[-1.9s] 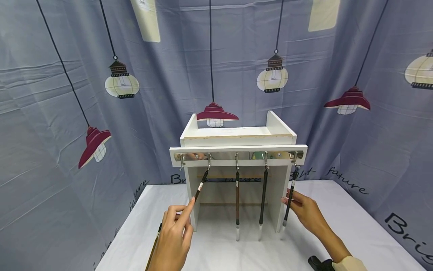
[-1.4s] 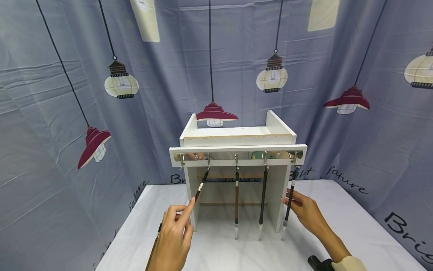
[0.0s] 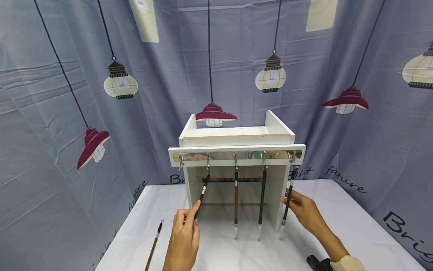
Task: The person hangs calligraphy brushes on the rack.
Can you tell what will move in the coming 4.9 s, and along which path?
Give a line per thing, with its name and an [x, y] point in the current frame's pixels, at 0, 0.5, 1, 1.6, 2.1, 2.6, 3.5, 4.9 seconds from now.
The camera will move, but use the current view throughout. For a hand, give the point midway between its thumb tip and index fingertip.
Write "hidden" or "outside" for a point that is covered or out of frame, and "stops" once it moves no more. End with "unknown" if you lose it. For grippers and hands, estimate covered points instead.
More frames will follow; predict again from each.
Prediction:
dark calligraphy brush with white label: [199, 205] [202, 205] [207, 205] [212, 203] stops
left hand: [203, 211] [207, 210] [212, 205] [218, 204] [217, 204] [198, 212] [164, 242] [161, 254]

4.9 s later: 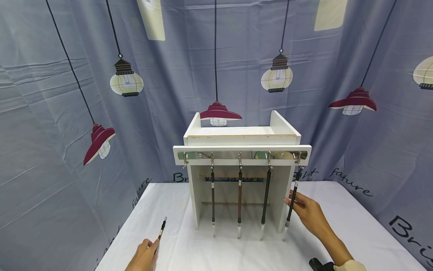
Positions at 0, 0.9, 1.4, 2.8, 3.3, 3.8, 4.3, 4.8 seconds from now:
light brown calligraphy brush with black end: [155, 248] [156, 248] [157, 247] [161, 223] [162, 217] [166, 211] [168, 208] [170, 207]
left hand: [164, 251] [163, 249] [163, 248] [168, 226] [168, 221] [171, 217] [173, 215] [174, 213]

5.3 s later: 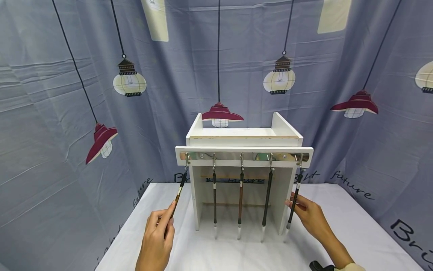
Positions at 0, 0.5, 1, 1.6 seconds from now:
light brown calligraphy brush with black end: [174, 207] [177, 206] [182, 206] [187, 205]
left hand: [178, 212] [181, 211] [187, 209] [191, 204]

